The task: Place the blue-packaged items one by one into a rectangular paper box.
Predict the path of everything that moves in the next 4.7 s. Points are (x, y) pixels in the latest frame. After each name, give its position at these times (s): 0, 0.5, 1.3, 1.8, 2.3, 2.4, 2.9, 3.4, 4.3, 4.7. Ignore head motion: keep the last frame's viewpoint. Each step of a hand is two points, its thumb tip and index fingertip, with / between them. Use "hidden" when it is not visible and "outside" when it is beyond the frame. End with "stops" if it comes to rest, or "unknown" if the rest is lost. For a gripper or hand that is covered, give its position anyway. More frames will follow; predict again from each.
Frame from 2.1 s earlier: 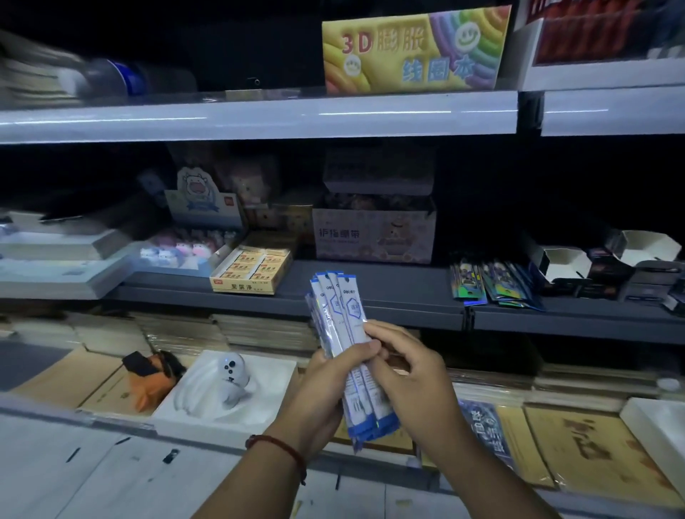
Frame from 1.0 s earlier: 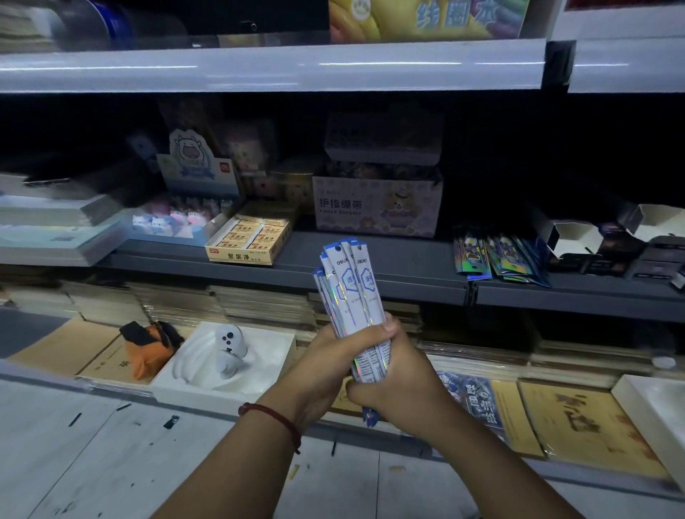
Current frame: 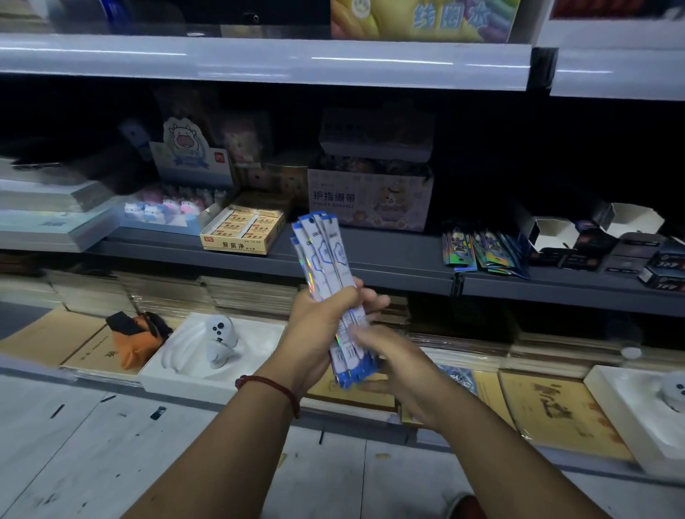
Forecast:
bundle of blue-and-white refill packets: (333, 299) (356, 294) (385, 267) (469, 239) (456, 243) (450, 243) (424, 207) (339, 298) (312, 303) (324, 302)
rectangular paper refill box marked 0.5: (548, 232) (548, 232) (548, 232) (548, 232) (550, 228) (562, 221) (584, 151) (402, 355) (361, 326) (365, 319)
left hand: (368, 298)/(364, 286) (401, 290)/(387, 275) (410, 294)/(392, 270) (468, 255)/(464, 228) (452, 261)/(446, 238) (450, 262)/(441, 239) (430, 242)/(420, 210) (385, 317)/(379, 302) (355, 316)/(343, 296) (358, 319)/(349, 298)
right hand: (344, 325)/(339, 330) (408, 315)/(372, 307) (409, 300)/(412, 288) (557, 251)/(567, 232) (571, 259)/(548, 241) (574, 252)/(559, 237) (651, 169)/(649, 163) (431, 272)/(434, 264) (364, 322)/(367, 298) (368, 286)/(382, 257)

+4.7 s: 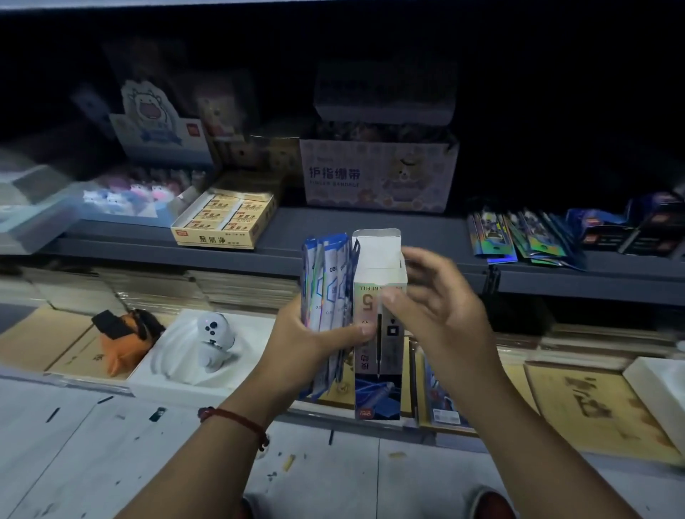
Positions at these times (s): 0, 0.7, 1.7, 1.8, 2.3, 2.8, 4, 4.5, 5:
bundle of blue-and-white refill packets: (325, 312) (342, 323) (348, 321) (349, 320) (353, 325) (339, 320) (289, 312) (314, 316) (328, 319)
rectangular paper refill box marked 0.5: (379, 337) (386, 355) (373, 375) (373, 373) (370, 373) (368, 355) (378, 345) (373, 341) (373, 338)
blue-and-white refill packet: hidden hidden (388, 292) (395, 286) (424, 282) (461, 277) hidden (365, 332) (370, 331)
left hand: (370, 336)/(357, 305) (379, 363)/(369, 326) (379, 352)/(367, 313) (379, 353)/(367, 315) (378, 356)/(367, 322) (367, 352)/(353, 313) (320, 317)/(322, 311) (371, 353)/(347, 309) (368, 351)/(351, 309)
right hand: (382, 294)/(399, 254) (395, 285)/(394, 301) (392, 294)/(400, 315) (403, 283)/(409, 306) (403, 288)/(412, 306) (439, 279)/(450, 299) (381, 336)/(389, 302) (378, 351)/(381, 304) (379, 311)/(397, 260)

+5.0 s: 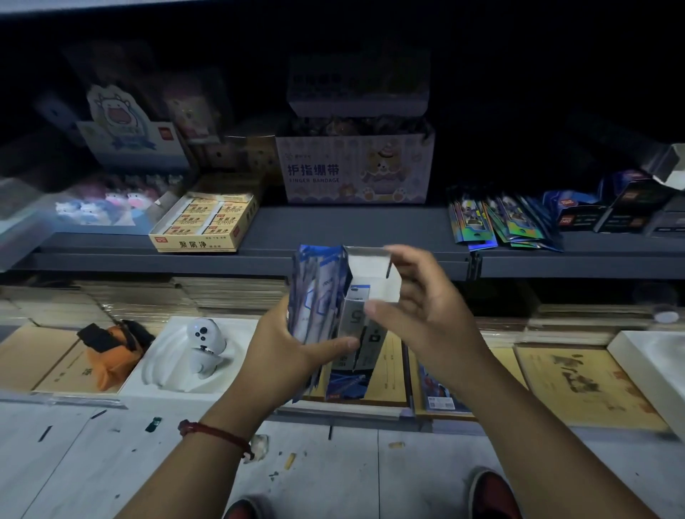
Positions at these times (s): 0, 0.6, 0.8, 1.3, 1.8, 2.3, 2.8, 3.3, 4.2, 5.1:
bundle of blue-and-white refill packets: (315, 316) (333, 325) (334, 327) (339, 337) (339, 342) (337, 340) (335, 341) (335, 340) (312, 317) (314, 313)
rectangular paper refill box marked 0.5: (360, 332) (367, 353) (368, 356) (369, 371) (366, 379) (368, 382) (367, 385) (366, 379) (346, 348) (344, 340)
blue-and-white refill packet: hidden hidden hidden hidden (369, 320) (380, 302) (383, 302) (402, 274) (436, 277) hidden
left hand: (356, 345)/(337, 304) (363, 362)/(348, 311) (363, 365)/(350, 313) (364, 377)/(353, 323) (361, 387)/(355, 332) (361, 389)/(355, 333) (358, 392)/(352, 336) (360, 387)/(354, 330) (340, 362)/(325, 311) (344, 353)/(322, 309)
right hand: (364, 304)/(379, 252) (375, 286)/(364, 280) (378, 283)/(364, 280) (374, 305)/(379, 310) (393, 273)/(394, 281) (409, 267)/(406, 248) (420, 266)/(404, 263) (420, 253)/(410, 249) (443, 255)/(436, 228) (382, 286)/(399, 265)

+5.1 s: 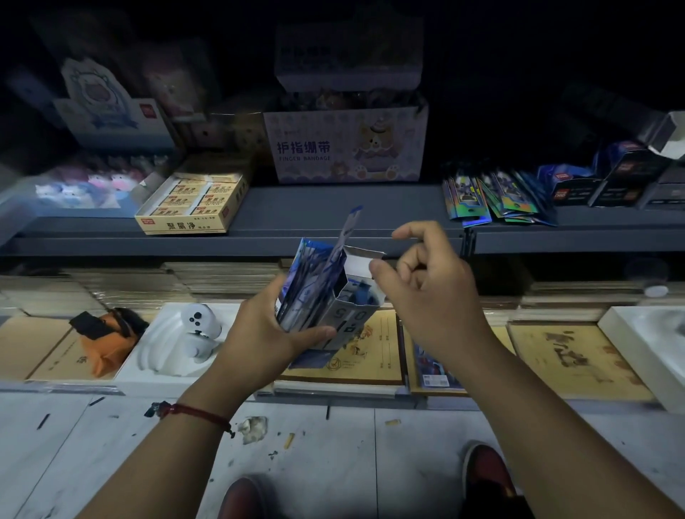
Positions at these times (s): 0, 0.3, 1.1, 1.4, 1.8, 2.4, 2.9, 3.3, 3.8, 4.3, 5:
bundle of blue-and-white refill packets: (307, 291) (308, 294) (321, 295) (325, 299) (319, 295) (317, 298) (316, 297) (332, 306) (321, 299) (311, 291) (317, 292)
rectangular paper refill box marked 0.5: (338, 318) (339, 321) (351, 319) (353, 324) (352, 325) (346, 328) (349, 325) (358, 338) (350, 327) stops
blue-and-white refill packet: (332, 262) (333, 264) (350, 269) (356, 274) (345, 264) (342, 268) (342, 266) (375, 282) (421, 246) (434, 244) (356, 297)
left hand: (338, 330)/(315, 287) (339, 333)/(317, 288) (349, 334)/(326, 286) (351, 339)/(331, 290) (348, 341)/(332, 289) (343, 342)/(327, 294) (344, 340)/(324, 295) (352, 351)/(337, 299) (341, 338)/(326, 292) stops
right hand: (376, 262)/(392, 240) (377, 282)/(388, 273) (384, 291)/(375, 285) (379, 297)/(363, 302) (361, 302)/(354, 294) (380, 302)/(363, 313) (403, 262)/(383, 261) (387, 243)/(386, 257) (420, 242)/(410, 217) (428, 243)/(415, 230) (367, 274)/(369, 271)

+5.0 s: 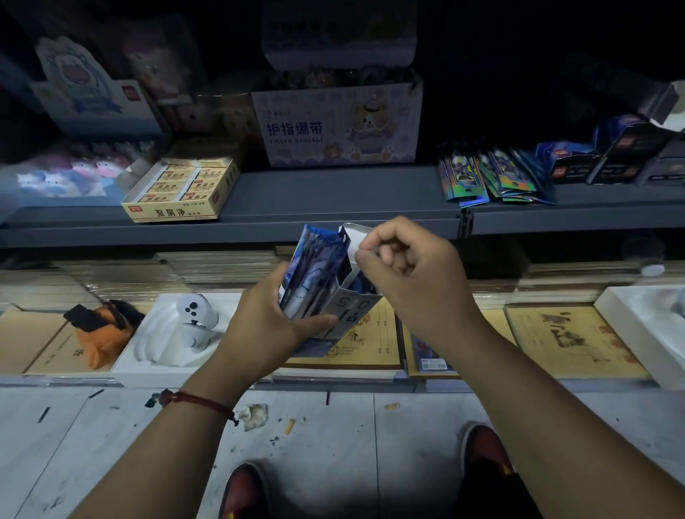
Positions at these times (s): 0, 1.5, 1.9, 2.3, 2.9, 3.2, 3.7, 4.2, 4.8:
bundle of blue-and-white refill packets: (311, 277) (319, 282) (316, 281) (304, 275) (307, 274) (308, 275) (315, 280) (322, 279) (323, 291)
rectangular paper refill box marked 0.5: (342, 307) (348, 315) (346, 315) (332, 307) (337, 303) (338, 304) (343, 312) (350, 312) (350, 323)
blue-and-white refill packet: hidden (339, 276) (342, 271) (444, 217) (375, 265) hidden hidden hidden hidden
left hand: (339, 318)/(317, 273) (342, 326)/(323, 278) (341, 324)/(323, 276) (330, 317)/(309, 278) (338, 313)/(312, 269) (338, 314)/(310, 268) (341, 322)/(323, 274) (348, 323)/(332, 273) (347, 334)/(331, 280)
right hand: (362, 256)/(364, 253) (384, 229)/(388, 219) (339, 245)/(350, 239) (461, 207)/(448, 204) (379, 259)/(384, 244) (375, 253)/(382, 231) (350, 258)/(344, 250) (349, 260)/(350, 261) (400, 217)/(402, 217)

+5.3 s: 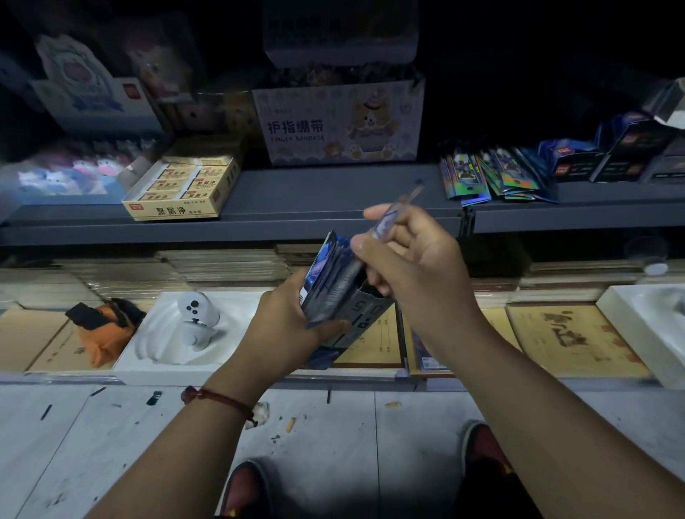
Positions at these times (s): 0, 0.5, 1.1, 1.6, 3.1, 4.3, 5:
rectangular paper refill box marked 0.5: (355, 318) (344, 309) (346, 306) (349, 311) (349, 309) (350, 306) (352, 313)
blue-and-white refill packet: (369, 244) (433, 231) (377, 271) hidden hidden hidden hidden
blue-and-white refill packet: hidden hidden hidden hidden (400, 231) (389, 267) hidden
left hand: (350, 323)/(333, 277) (342, 318)/(319, 280) (347, 316)/(323, 273) (348, 322)/(327, 275) (342, 323)/(321, 278) (346, 320)/(324, 274) (349, 324)/(330, 275)
right hand: (363, 240)/(366, 221) (443, 223)/(429, 214) (387, 254)/(377, 225) (364, 252)/(353, 232) (406, 216)/(424, 212) (385, 256)/(401, 226) (361, 254)/(351, 248)

